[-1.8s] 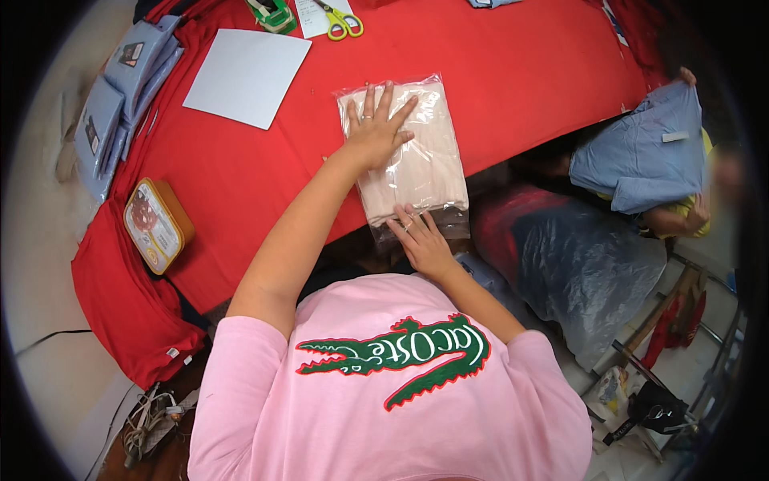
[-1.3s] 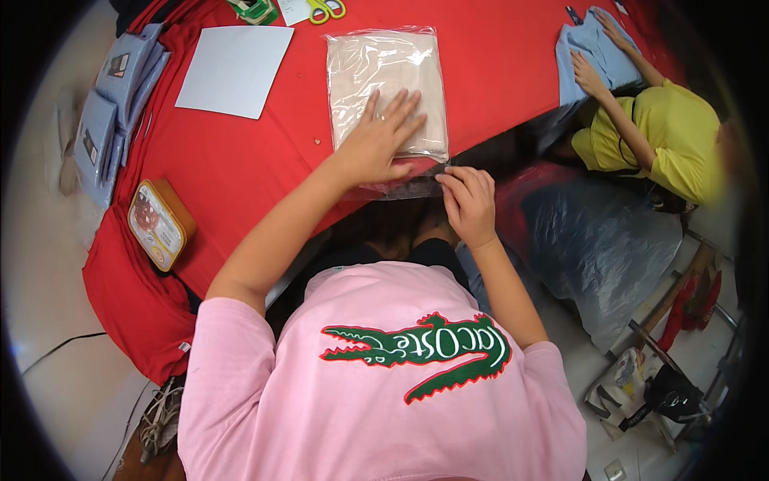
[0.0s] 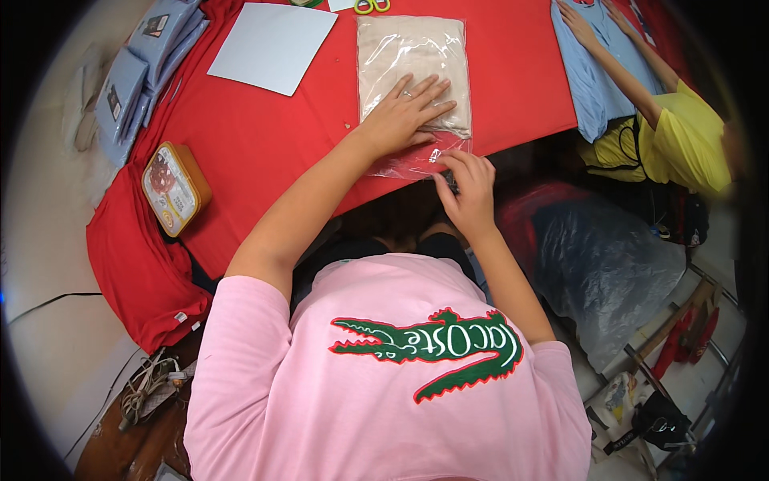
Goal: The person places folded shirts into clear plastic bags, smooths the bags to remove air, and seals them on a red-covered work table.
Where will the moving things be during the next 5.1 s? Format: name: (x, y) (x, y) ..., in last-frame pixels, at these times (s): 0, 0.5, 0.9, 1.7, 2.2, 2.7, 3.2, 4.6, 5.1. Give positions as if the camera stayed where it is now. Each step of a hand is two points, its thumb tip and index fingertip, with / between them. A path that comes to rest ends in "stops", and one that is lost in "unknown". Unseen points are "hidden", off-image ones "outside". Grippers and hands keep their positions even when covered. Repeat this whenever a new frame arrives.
right hand: (435, 177)/(440, 158) (411, 184)/(409, 177) (410, 201)/(410, 186) (402, 229)/(392, 218) (455, 185)/(454, 179) (459, 196)/(451, 182) (474, 185)/(471, 181) (426, 82)/(425, 50) (429, 85)/(429, 55)

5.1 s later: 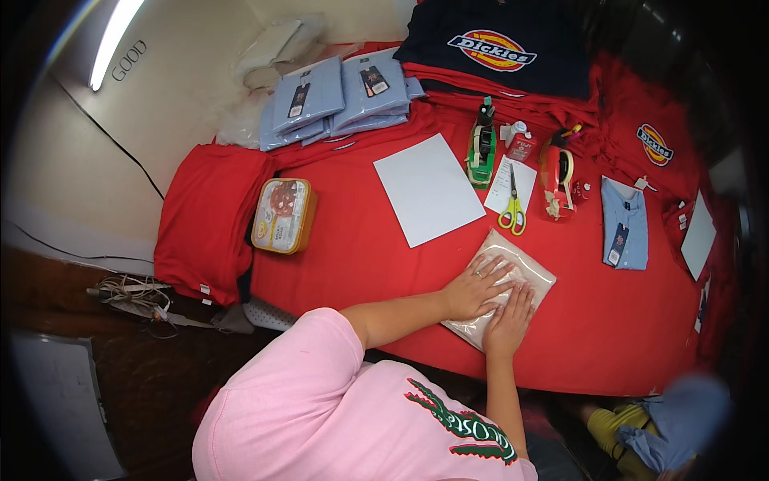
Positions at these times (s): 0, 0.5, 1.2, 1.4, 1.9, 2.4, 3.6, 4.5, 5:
beige folded shirt in clear bag: (499, 289) (489, 289) (403, 188) (340, 76) (367, 78) stops
clear plastic bag: hidden hidden hidden hidden hidden (252, 63) (475, 289) (486, 346) (461, 346)
left hand: (498, 306)/(515, 281) (457, 296)/(449, 266) (351, 203)/(362, 179) (314, 89)/(323, 65) (330, 100)/(325, 81) (244, 95)/(244, 81) (404, 263)/(417, 243) (470, 363)/(477, 346) (454, 359)/(454, 355)
right hand: (503, 304)/(519, 283) (502, 314)/(528, 310) (497, 305)/(496, 305) (475, 277)/(478, 285) (478, 279)/(483, 292) (466, 278)/(467, 289) (492, 346)/(475, 339) (522, 379)/(522, 357) (478, 397)/(496, 364)

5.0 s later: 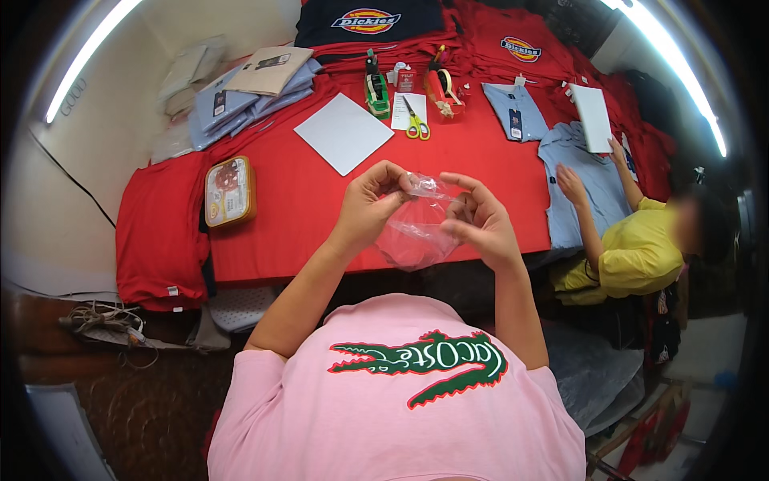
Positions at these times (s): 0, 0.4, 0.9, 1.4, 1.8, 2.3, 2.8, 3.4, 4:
clear plastic bag: (417, 225) (409, 211) (442, 191) (356, 194) (353, 151) (239, 63) (227, 72) stops
clear plastic bag: hidden hidden hidden hidden hidden hidden hidden (196, 126) (167, 74)
left hand: (410, 196)/(407, 187) (361, 200)/(348, 202) (374, 220)/(384, 212) (292, 166)/(301, 169) (185, 147)/(186, 138) (172, 154)/(175, 150) (165, 156)/(170, 150) (182, 146)/(183, 154) (188, 145)/(181, 141)
right hand: (447, 219)/(443, 183) (487, 216)/(488, 218) (481, 167)/(491, 147) (313, 191)/(303, 161) (289, 119)/(286, 112) (188, 52)/(183, 44) (171, 149)/(168, 146) (194, 112)/(197, 113) (162, 50)/(166, 52)

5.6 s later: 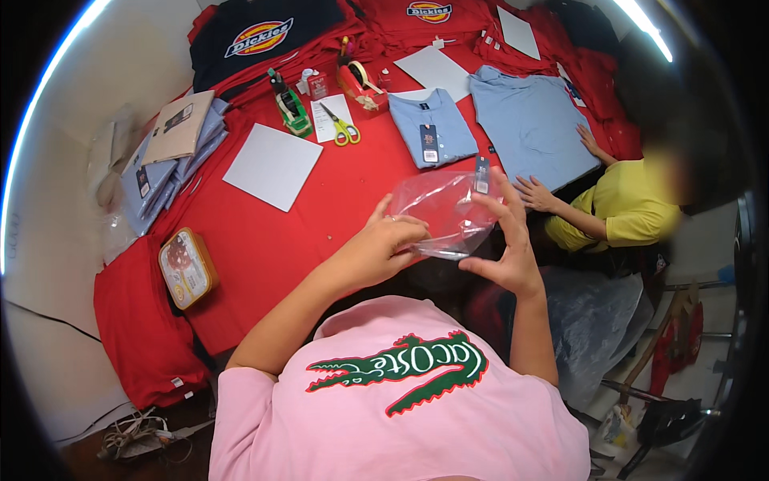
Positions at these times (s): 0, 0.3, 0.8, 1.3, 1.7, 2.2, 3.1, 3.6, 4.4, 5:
clear plastic bag: (442, 213) (444, 253) (442, 255) (422, 288) (405, 313) (424, 310) (402, 307) (401, 291) (401, 277) (397, 282)
light blue folded shirt with tag: (431, 129) (431, 129) (435, 130) (407, 206) (395, 242) (395, 242) (395, 242) (399, 236) (398, 233) (393, 245)
left hand: (412, 250)/(426, 244) (445, 220)/(454, 223) (427, 163)/(422, 165) (380, 248)/(378, 249) (387, 322)/(371, 304) (399, 314)/(396, 311) (350, 288)/(352, 286) (357, 257)/(354, 256) (357, 239)/(356, 234) (352, 248)/(347, 249)
right hand: (469, 243)/(481, 190) (501, 234)/(502, 229) (475, 263)/(470, 259) (451, 305)/(438, 307) (439, 317)/(425, 321) (450, 283)/(449, 280) (436, 263)/(437, 258) (440, 250)/(445, 247) (435, 221)/(434, 209) (385, 197)/(382, 194)

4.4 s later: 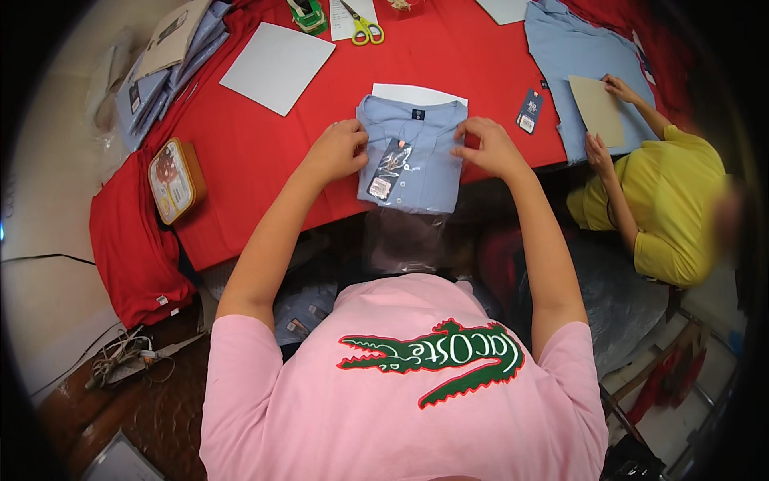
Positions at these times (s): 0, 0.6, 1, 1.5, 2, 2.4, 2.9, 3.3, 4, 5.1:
clear plastic bag: (407, 204) (402, 209) (398, 203) (403, 195) (411, 183) (408, 125) (398, 93) (393, 120) (396, 120) (401, 125)
light blue folded shirt with tag: (411, 153) (403, 165) (401, 163) (407, 161) (411, 175) (408, 121) (394, 72) (391, 100) (394, 106) (401, 117)
left hand: (361, 152)/(361, 147) (354, 162)/(349, 162) (351, 159)/(347, 155) (358, 141)/(356, 138) (364, 117)/(359, 119) (329, 59)/(323, 63) (329, 169)/(324, 160) (353, 171)/(354, 147) (397, 165)/(407, 149) (373, 124)/(384, 91)
right hand: (459, 147)/(459, 132) (403, 109)/(401, 105) (446, 161)/(451, 149) (463, 162)/(467, 155) (459, 125)/(463, 121) (487, 52)/(492, 46) (488, 175)/(482, 164) (466, 158)/(463, 144) (376, 140)/(379, 107) (387, 125)/(389, 106)

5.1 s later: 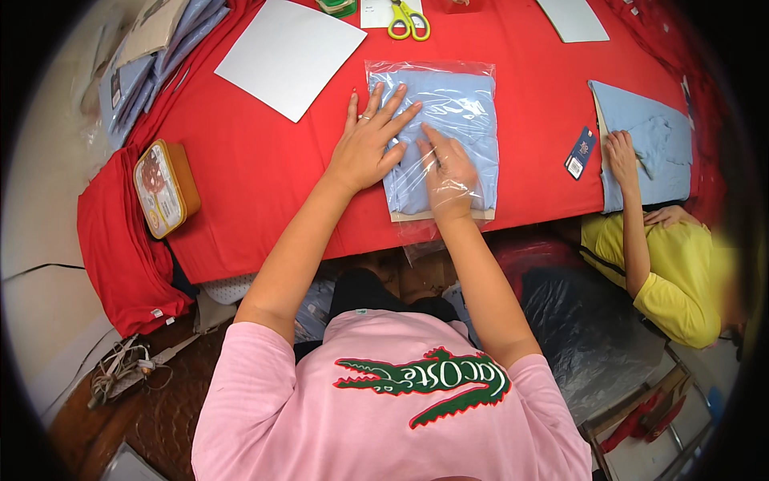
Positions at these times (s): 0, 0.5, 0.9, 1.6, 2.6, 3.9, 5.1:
left hand: (402, 143)/(421, 104) (398, 146)/(421, 98) (393, 151)/(414, 105) (447, 150)/(437, 103) (438, 221)/(470, 191) (482, 200)/(499, 170) (478, 200)/(493, 164)
right hand: (420, 147)/(425, 124) (426, 166)/(427, 162) (421, 282)/(438, 283) (446, 128)/(461, 94) (468, 250)/(470, 242) (489, 242)/(490, 231) (454, 256)/(455, 251)

